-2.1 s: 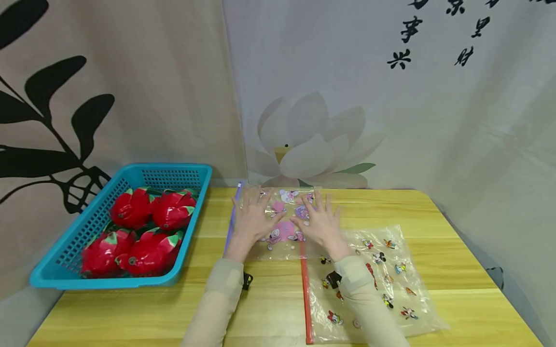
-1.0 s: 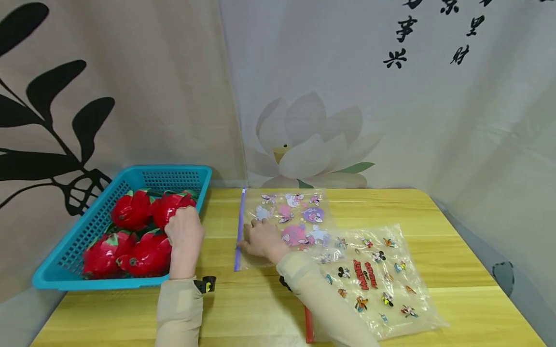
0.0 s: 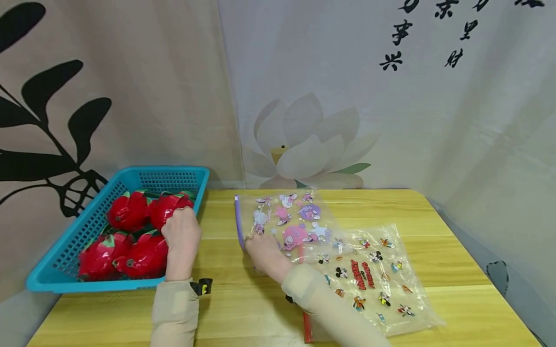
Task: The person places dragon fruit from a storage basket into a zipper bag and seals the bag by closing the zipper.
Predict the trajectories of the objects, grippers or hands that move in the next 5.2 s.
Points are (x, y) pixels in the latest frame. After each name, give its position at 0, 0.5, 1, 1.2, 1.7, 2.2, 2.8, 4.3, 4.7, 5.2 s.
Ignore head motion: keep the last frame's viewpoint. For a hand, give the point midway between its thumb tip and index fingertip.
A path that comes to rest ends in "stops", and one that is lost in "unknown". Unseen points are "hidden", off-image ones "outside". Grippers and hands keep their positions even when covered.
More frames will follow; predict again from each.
clear bag with purple zipper: (285, 226) (290, 221) (299, 216) (300, 216) (296, 214) (288, 213) (285, 215) (287, 217) (284, 216) (281, 216)
left hand: (187, 226) (187, 222) (239, 218) (258, 224) (263, 228) (261, 228) (266, 242) (269, 254) stops
right hand: (250, 252) (262, 228) (279, 217) (282, 215) (299, 205) (298, 221) (305, 203) (301, 198) (296, 202) (294, 204)

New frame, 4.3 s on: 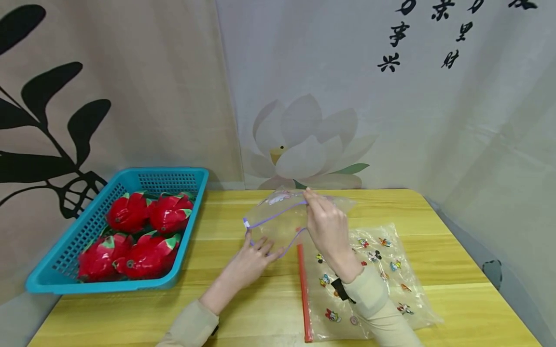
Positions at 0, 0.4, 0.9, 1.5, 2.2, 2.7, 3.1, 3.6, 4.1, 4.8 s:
red dragon fruit: (170, 214) (170, 214) (170, 214) (170, 214) (170, 214) (174, 212) (175, 213) (175, 213) (175, 211) (177, 191)
left hand: (269, 254) (267, 253) (267, 253) (265, 252) (206, 202) (180, 208) (181, 213) (180, 213) (179, 212) (175, 198)

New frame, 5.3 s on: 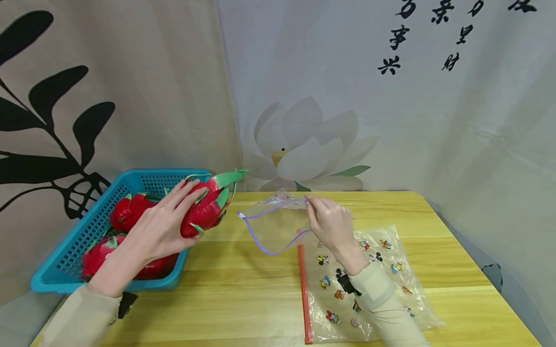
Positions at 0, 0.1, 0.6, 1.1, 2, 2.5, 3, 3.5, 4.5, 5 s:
clear bag with purple zipper: (281, 220) (282, 220) (285, 220) (289, 219) (291, 216) (289, 210) (285, 210) (281, 207) (280, 213) (279, 214)
red dragon fruit: (203, 207) (207, 214) (222, 241) (243, 245) (256, 240) (263, 240) (268, 243) (265, 238) (273, 242) (273, 244)
left hand: (197, 215) (201, 222) (220, 254) (241, 260) (256, 251) (262, 252) (269, 260) (266, 249) (272, 257) (275, 258)
right hand: (301, 199) (302, 198) (301, 197) (299, 199) (293, 204) (289, 206) (289, 203) stops

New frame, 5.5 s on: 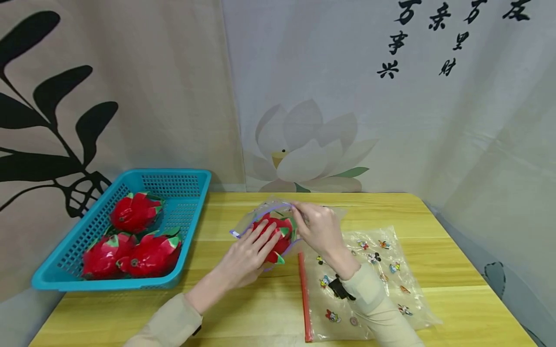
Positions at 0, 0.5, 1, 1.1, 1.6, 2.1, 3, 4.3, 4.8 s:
clear bag with purple zipper: (280, 213) (276, 217) (273, 223) (273, 224) (275, 223) (274, 223) stops
red dragon fruit: (272, 239) (270, 234) (268, 238) (269, 238) (268, 236) (272, 229) (270, 219) (270, 215) (271, 213)
left hand: (270, 250) (266, 240) (263, 237) (265, 241) (264, 244) (264, 241) (260, 220) (270, 231) (269, 230)
right hand: (287, 206) (289, 209) (285, 211) (286, 212) (298, 226) (300, 213) (296, 208) (291, 196) (292, 197)

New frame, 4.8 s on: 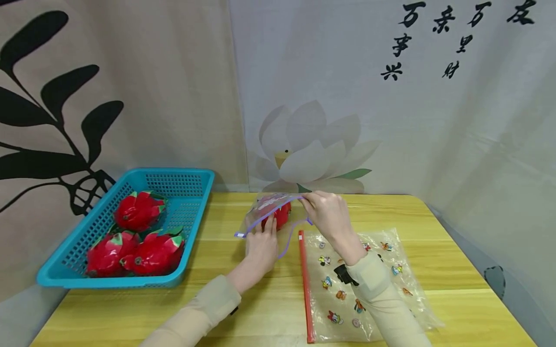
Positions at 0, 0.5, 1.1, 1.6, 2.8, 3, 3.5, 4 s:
left hand: (272, 230) (271, 229) (269, 228) (268, 231) (274, 231) (275, 232) (276, 234) (221, 201)

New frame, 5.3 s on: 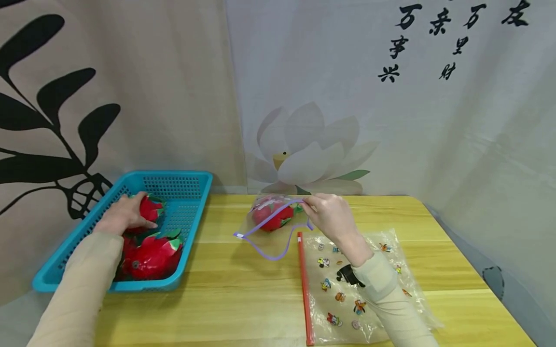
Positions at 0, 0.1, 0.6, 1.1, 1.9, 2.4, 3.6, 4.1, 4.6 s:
red dragon fruit: (141, 213) (141, 213) (141, 213) (140, 213) (168, 187) (190, 205) (260, 247) (270, 242) (274, 241)
left hand: (145, 209) (144, 210) (144, 210) (145, 207) (166, 190) (193, 213) (266, 260) (276, 253) (278, 253)

